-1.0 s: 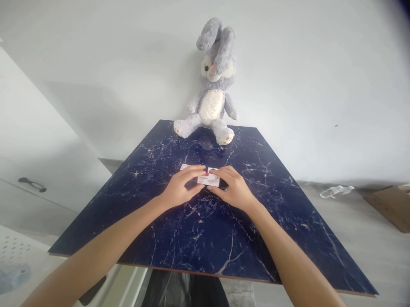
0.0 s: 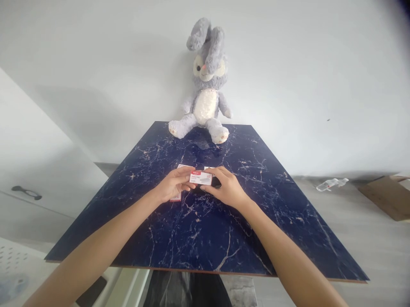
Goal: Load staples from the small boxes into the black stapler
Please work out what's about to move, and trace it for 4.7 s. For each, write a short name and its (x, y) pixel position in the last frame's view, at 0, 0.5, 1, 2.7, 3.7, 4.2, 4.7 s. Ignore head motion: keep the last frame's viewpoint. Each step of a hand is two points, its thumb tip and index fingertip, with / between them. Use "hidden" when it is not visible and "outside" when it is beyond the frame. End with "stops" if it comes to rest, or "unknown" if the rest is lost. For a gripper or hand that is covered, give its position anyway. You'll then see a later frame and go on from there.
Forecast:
red and white staple box: (201, 177) (194, 173) (194, 172) (192, 168) (199, 168) (198, 168) (191, 168)
left hand: (192, 177)/(196, 170) (188, 171)/(188, 167) (188, 169)/(187, 167) (187, 168)/(184, 165) (196, 178)/(194, 164) (196, 181)/(192, 167) (189, 176)/(187, 167)
right hand: (204, 186)/(203, 171) (207, 182)/(204, 169) (213, 175)/(208, 171) unknown

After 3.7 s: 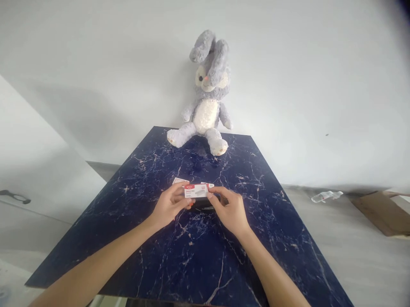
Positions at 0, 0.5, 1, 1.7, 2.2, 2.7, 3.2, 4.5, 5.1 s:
red and white staple box: (196, 190) (195, 190) (187, 187) (192, 199) stops
left hand: (192, 201)/(191, 184) (191, 203)/(189, 186) (185, 194)/(184, 185) (190, 208)/(190, 205) (190, 210)/(189, 204) (190, 207)/(190, 201) (189, 206)/(189, 201) (186, 204)/(187, 197) (185, 204)/(187, 198)

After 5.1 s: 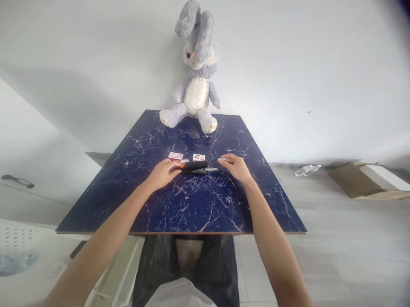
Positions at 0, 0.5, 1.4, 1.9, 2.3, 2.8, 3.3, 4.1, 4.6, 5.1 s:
left hand: (180, 171)/(181, 167) (179, 171)/(181, 167) (180, 171)/(181, 166) (180, 171)/(182, 163) (180, 171)/(183, 164) (180, 171)/(183, 164) (180, 173)/(183, 161) (183, 177)/(183, 162) (185, 178)/(185, 163) (190, 181)/(190, 166)
right hand: (219, 161)/(220, 159) (212, 168)/(212, 167) (212, 171)/(211, 166) (212, 171)/(210, 170) (214, 169)/(212, 168) (213, 170)/(211, 168) (216, 167)/(215, 159) (199, 175)/(209, 154) (202, 177)/(207, 154) (202, 171)/(205, 153)

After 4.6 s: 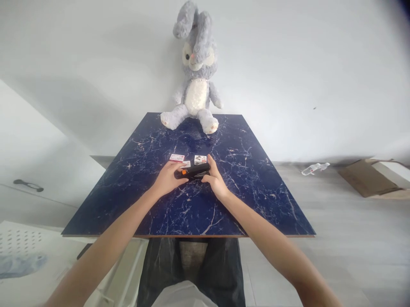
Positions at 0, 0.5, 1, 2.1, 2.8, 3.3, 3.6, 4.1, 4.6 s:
black stapler with orange tip: (193, 171) (196, 171) (206, 178) stops
red and white staple box: (186, 164) (186, 164) (186, 164) (183, 167) (184, 171) (185, 170) (184, 173) (184, 168) (191, 175)
red and white staple box: hidden hidden hidden (179, 184) (179, 184) (185, 175) (185, 177) (185, 175) (191, 183)
left hand: (186, 180)/(186, 165) (191, 183)/(191, 168) (186, 182)/(192, 171) (178, 171)/(182, 168) (185, 190)/(186, 171) (188, 181)/(190, 166) (186, 186)/(192, 162) (191, 178)/(187, 154) (194, 188)/(196, 163)
right hand: (203, 179)/(208, 155) (204, 172)/(206, 154) (210, 169)/(204, 161) (211, 170)/(202, 168) stops

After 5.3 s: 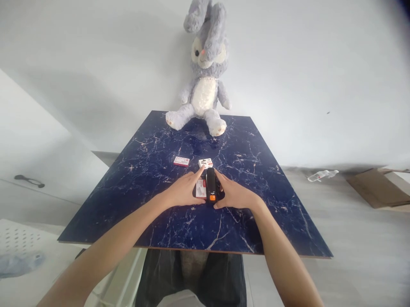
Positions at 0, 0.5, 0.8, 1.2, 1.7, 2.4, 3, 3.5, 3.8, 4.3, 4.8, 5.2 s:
black stapler with orange tip: (211, 184) (210, 183) (210, 183) (210, 183) (210, 183) (210, 183) (210, 183) (214, 183) (230, 169) (267, 158) (267, 161) (270, 160)
red and white staple box: (181, 161) (182, 163) (182, 164) (187, 170) (201, 187) (201, 189) (201, 189) (204, 190) (223, 179) (260, 165) (261, 167) (262, 167)
small white box with black picture: (206, 163) (206, 163) (206, 163) (206, 163) (206, 163) (205, 164) (201, 173) (202, 175) (219, 168) (257, 157) stops
left hand: (205, 203)/(205, 166) (193, 174)/(197, 161) (184, 170)/(185, 165) (187, 176)/(191, 161) (200, 200)/(208, 171) (200, 167)/(207, 165) (199, 173)/(204, 162) (200, 202)/(202, 165) (220, 192)/(218, 159) (257, 177)/(254, 152) stops
right hand: (217, 207)/(211, 166) (218, 204)/(209, 175) (217, 196)/(209, 182) (218, 192)/(209, 180) (220, 189)/(209, 176) (219, 189)/(211, 177) (219, 188)/(211, 176) (215, 174)/(212, 176) (228, 167)/(227, 169) (274, 157)/(268, 157) (284, 159)/(269, 159) (287, 160)/(270, 159)

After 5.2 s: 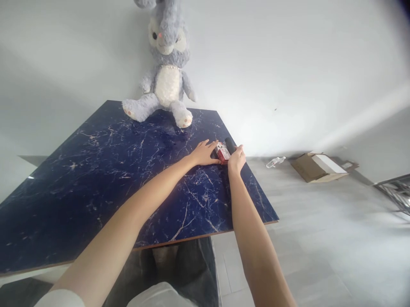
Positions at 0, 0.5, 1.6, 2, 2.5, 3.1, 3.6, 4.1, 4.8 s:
black stapler with orange tip: (231, 148) (232, 148) (227, 147) (227, 147) (227, 147) (232, 153) (220, 147) (139, 144) (126, 143)
red and white staple box: (225, 153) (224, 153) (221, 154) (221, 154) (221, 154) (216, 154) (213, 154) (127, 148) (109, 142)
small white box with black picture: (220, 146) (221, 147) (215, 145) (215, 145) (215, 145) (218, 145) (208, 147) (130, 141) (119, 136)
left hand: (223, 163)/(219, 141) (221, 161)/(221, 142) (159, 177)/(167, 169) unknown
right hand: (244, 146)/(232, 147) (244, 145)/(234, 146) (157, 180)/(152, 162) (159, 180)/(154, 162) (159, 180)/(154, 162) (217, 138)/(225, 130) (214, 147)/(218, 153) (134, 142)/(145, 147) (136, 145)/(134, 140)

